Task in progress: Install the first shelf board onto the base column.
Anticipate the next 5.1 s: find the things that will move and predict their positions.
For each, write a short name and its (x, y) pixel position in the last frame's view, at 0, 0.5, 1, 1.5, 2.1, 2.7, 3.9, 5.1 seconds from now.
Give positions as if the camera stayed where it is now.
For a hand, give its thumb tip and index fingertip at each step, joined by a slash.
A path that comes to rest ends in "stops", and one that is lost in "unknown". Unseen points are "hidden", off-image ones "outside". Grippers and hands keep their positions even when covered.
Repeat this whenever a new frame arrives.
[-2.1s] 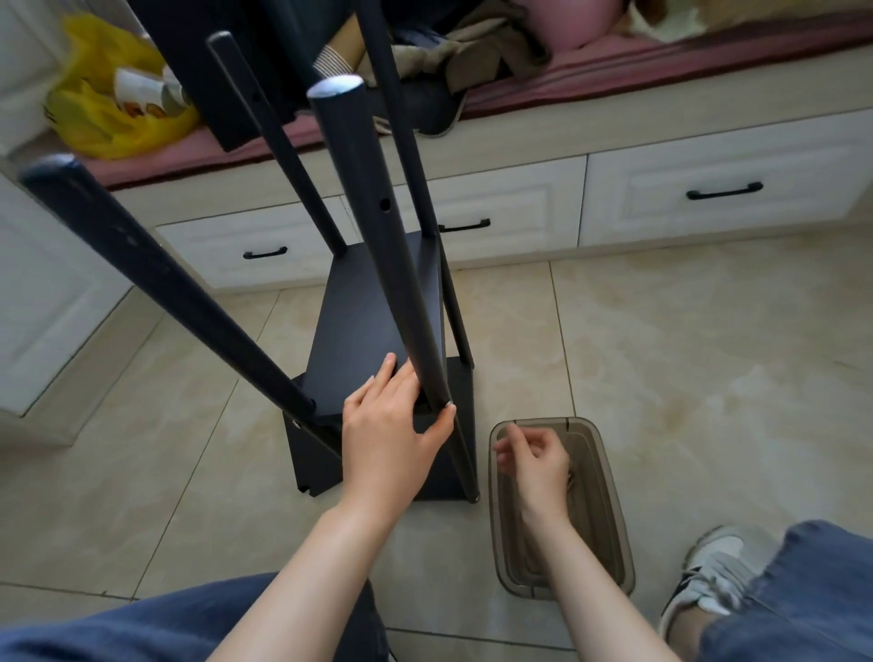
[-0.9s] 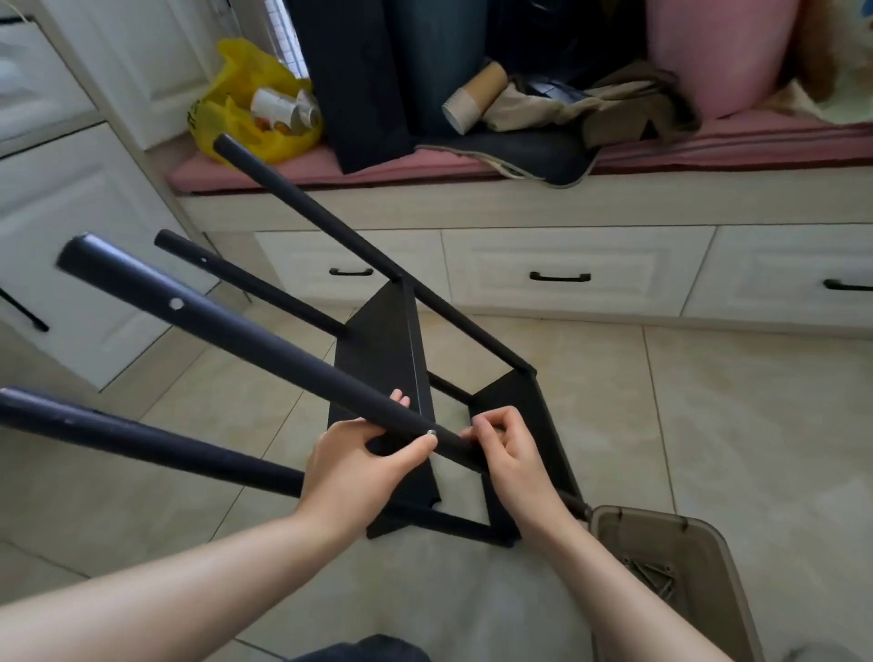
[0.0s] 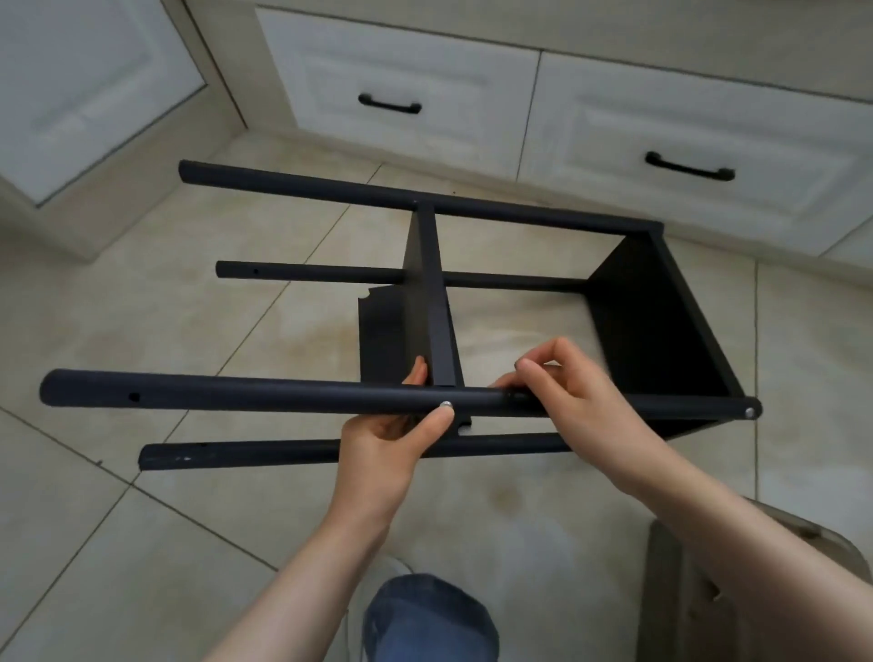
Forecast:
black four-post shelf frame: (430, 328) (431, 358) (431, 361) (437, 362) (437, 352) (435, 381) (432, 394) (432, 393)
left hand: (450, 416)/(428, 364) (457, 457)/(432, 416) (448, 476)/(438, 460) (446, 469)/(405, 511) (452, 462)/(450, 368) (458, 516)/(449, 415) (457, 537)/(448, 433) (456, 538)/(446, 434)
right hand: (517, 361)/(515, 371) (509, 397)/(513, 404) (500, 407)/(510, 416) (498, 408)/(509, 416) (495, 404)/(507, 411) (478, 450)/(488, 462) (445, 498)/(442, 506) (440, 502)/(448, 509)

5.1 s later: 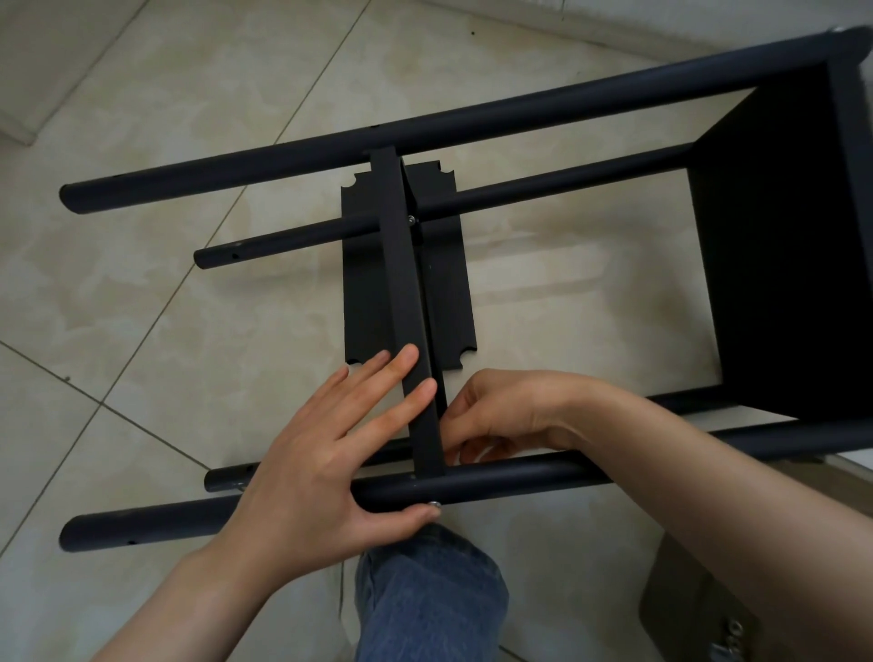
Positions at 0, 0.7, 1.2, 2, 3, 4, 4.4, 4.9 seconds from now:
left hand: (437, 502)/(428, 373) (438, 503)/(429, 373) (438, 504)/(429, 375) (439, 501)/(429, 375) (439, 501)/(428, 378) (440, 503)/(429, 377) (439, 498)/(431, 376) (441, 475)/(431, 365)
right hand: (423, 452)/(432, 461) (422, 452)/(429, 459) (429, 450)/(433, 460) (430, 451)/(435, 457) (422, 451)/(435, 459) (431, 451)/(433, 460) (433, 446)/(441, 460) (452, 437)/(449, 434)

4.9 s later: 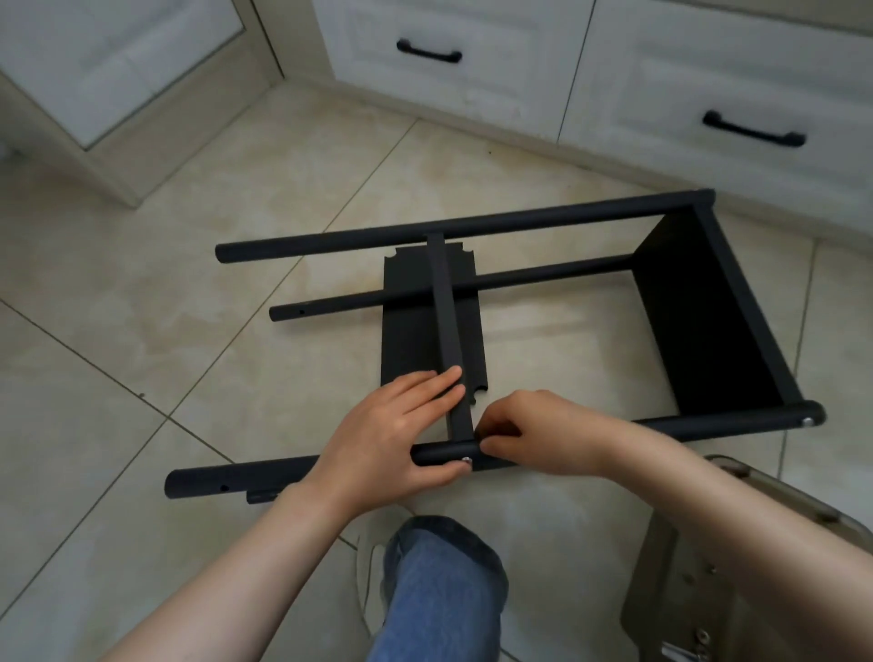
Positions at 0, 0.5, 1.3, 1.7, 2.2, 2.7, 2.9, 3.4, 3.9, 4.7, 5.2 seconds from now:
black four-post shelf frame: (450, 341) (452, 350) (453, 352) (463, 330) (504, 241) (545, 143) (566, 145) (705, 275) outside hidden hidden
left hand: (468, 462)/(462, 385) (417, 484)/(426, 461) (382, 445)/(391, 441) (388, 402)/(397, 400) (421, 228)/(423, 229) (514, 28)/(492, 20) (556, 5)/outside unknown
right hand: (476, 438)/(471, 440) (505, 455)/(484, 412) (510, 443)/(496, 420) (548, 421)/(515, 398) (575, 320)/(555, 286) (598, 297)/(587, 242) (581, 321)/(576, 270) (632, 480)/(650, 444) (808, 611)/(861, 650) outside outside

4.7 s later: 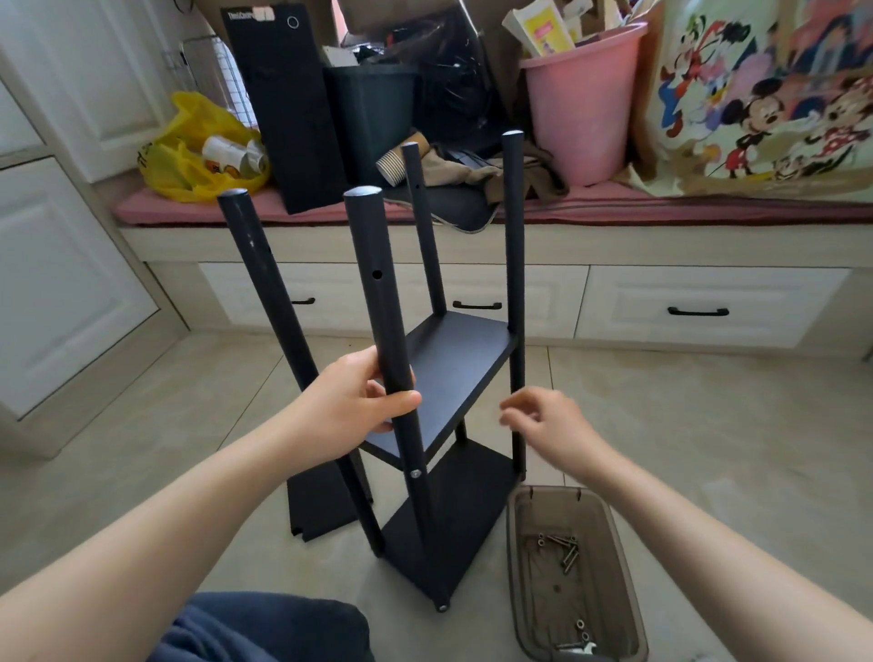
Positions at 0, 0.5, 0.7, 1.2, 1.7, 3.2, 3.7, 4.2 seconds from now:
black four-post shelf frame: (430, 389) (395, 386) (395, 393) (386, 391) (453, 377) (458, 387) (458, 384) (465, 385)
left hand: (416, 393)/(408, 388) (358, 372)/(336, 385) (330, 375)/(312, 381) (289, 337)/(274, 340) (351, 314)/(339, 311) (347, 362)/(333, 388) (510, 460)/(531, 394) (524, 451)/(533, 394)
right hand: (502, 411)/(497, 404) (512, 328)/(535, 305) (496, 328)/(502, 311) (508, 347)/(510, 346) (568, 361)/(568, 352) (546, 398)/(545, 383) (544, 371)/(550, 359) (547, 376)/(556, 368)

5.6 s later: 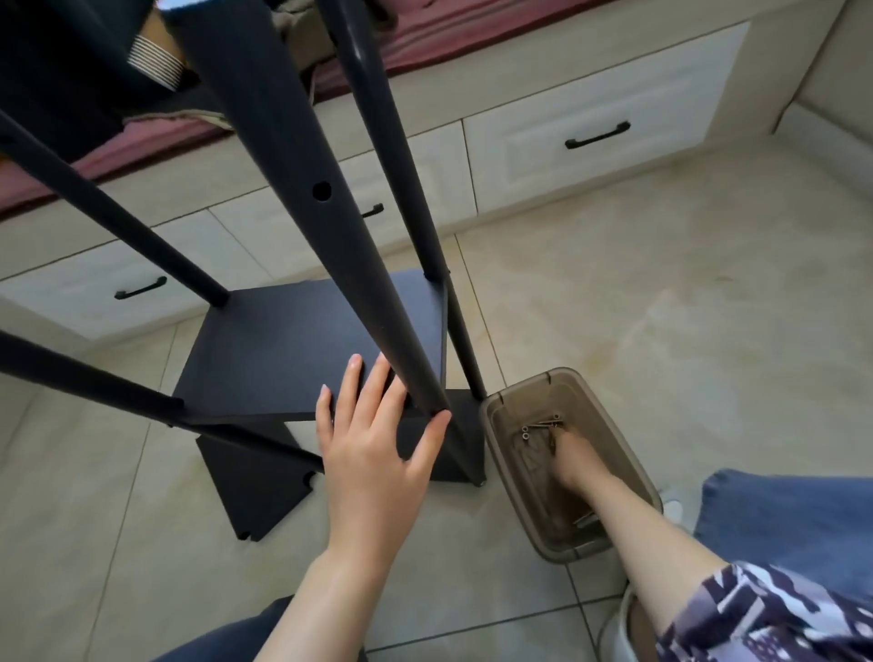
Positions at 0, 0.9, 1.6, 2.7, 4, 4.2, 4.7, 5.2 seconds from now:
black four-post shelf frame: (321, 348) (324, 349) (305, 362) (285, 362) (291, 363) (290, 363) (279, 370) (278, 368)
silver bolt: hidden hidden (515, 430) (453, 420) (441, 420) stops
left hand: (439, 410)/(412, 371) (437, 408)/(407, 372) (407, 436)/(364, 419) (408, 394)/(425, 387) (418, 396)/(434, 396) (415, 394)/(434, 397) (402, 395)/(430, 401) (394, 398)/(429, 396)
right hand: (563, 453)/(552, 438) (566, 463)/(563, 437) (520, 438)/(516, 431) (468, 425)/(468, 435) (450, 429)/(446, 416) stops

